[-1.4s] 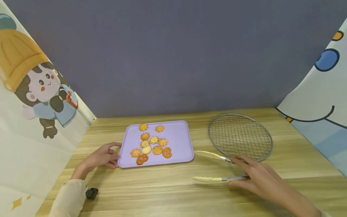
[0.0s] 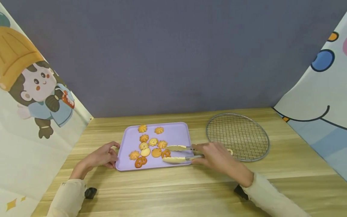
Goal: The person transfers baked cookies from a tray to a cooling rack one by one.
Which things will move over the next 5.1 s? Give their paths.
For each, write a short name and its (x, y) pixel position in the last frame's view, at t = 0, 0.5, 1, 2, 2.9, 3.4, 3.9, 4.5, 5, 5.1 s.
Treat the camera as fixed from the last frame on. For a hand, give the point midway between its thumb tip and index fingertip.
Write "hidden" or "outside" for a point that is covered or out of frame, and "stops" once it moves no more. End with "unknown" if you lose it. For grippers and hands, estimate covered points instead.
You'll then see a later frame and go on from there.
metal tongs with yellow tips: (187, 159) (189, 156) (198, 153) (223, 134) (237, 131) (238, 131) (237, 131) (225, 137) (201, 153) (197, 154)
pretzel-shaped cookie: (166, 154) (168, 150) (176, 146) (204, 124) (219, 121) (221, 122) stops
right hand: (193, 156) (196, 152) (205, 151) (232, 133) (245, 130) (247, 131) (246, 130) (236, 133) (210, 143) (206, 144)

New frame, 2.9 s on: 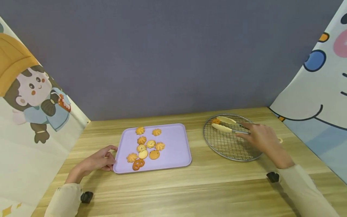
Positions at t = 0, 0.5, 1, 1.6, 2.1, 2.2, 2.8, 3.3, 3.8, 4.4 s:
metal tongs with yellow tips: (233, 131) (235, 132) (234, 131) (222, 138) (198, 154) (194, 155) (186, 150) (180, 149) (179, 149) (183, 151)
right hand: (242, 130) (243, 132) (243, 131) (233, 134) (206, 144) (203, 146) (191, 146) (184, 146) (183, 146) (187, 148)

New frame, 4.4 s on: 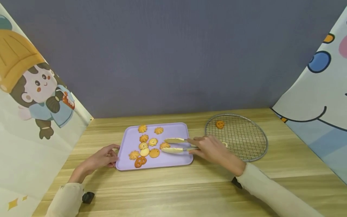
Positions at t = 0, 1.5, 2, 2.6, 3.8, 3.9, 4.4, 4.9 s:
metal tongs with yellow tips: (185, 149) (228, 133) (239, 129) (247, 129) (238, 131) (237, 131) (226, 139) (207, 144)
golden swirl cookie: (165, 146) (207, 124) (220, 118) (230, 120) (232, 124) stops
right hand: (189, 147) (236, 134) (247, 130) (255, 129) (250, 128) (249, 127) (234, 132) (214, 137)

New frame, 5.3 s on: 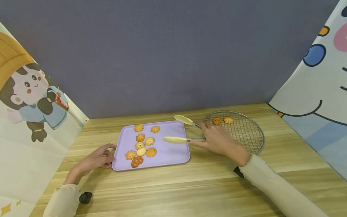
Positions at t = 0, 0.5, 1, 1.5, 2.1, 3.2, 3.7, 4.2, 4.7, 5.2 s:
metal tongs with yellow tips: (189, 140) (177, 139) (169, 136) (169, 134) (175, 134) (206, 138) (218, 137) (235, 128) (249, 125) (255, 127)
golden swirl cookie: (156, 129) (156, 129) (156, 129) (155, 129) (157, 128) (184, 128) (196, 126) (215, 116) (230, 115) (238, 116)
right hand: (196, 134) (181, 134) (176, 137) (175, 136) (180, 133) (212, 138) (224, 137) (242, 129) (256, 126) (262, 128)

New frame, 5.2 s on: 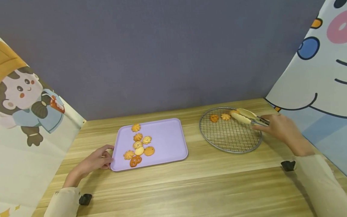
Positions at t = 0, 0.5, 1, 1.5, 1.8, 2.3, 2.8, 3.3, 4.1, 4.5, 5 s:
metal tongs with yellow tips: (252, 122) (254, 124) (255, 123) (254, 122) (248, 120) (231, 128) (216, 137) (192, 149) (172, 156) (166, 158) (164, 157)
right hand: (259, 123) (261, 125) (262, 125) (262, 122) (256, 121) (240, 123) (224, 129) (199, 142) (179, 148) (173, 154) (168, 156)

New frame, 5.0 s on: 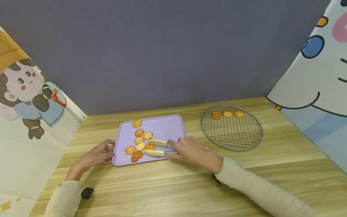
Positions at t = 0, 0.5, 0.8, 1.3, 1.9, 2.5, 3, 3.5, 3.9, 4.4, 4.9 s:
metal tongs with yellow tips: (166, 153) (167, 152) (170, 151) (175, 151) (190, 148) (210, 135) (220, 131) stops
round golden-brown cookie: (150, 147) (151, 147) (153, 145) (157, 145) (171, 140) (191, 125) (203, 121) (207, 121) stops
right hand: (170, 152) (170, 150) (173, 149) (179, 148) (195, 146) (215, 135) (225, 130) (227, 129) stops

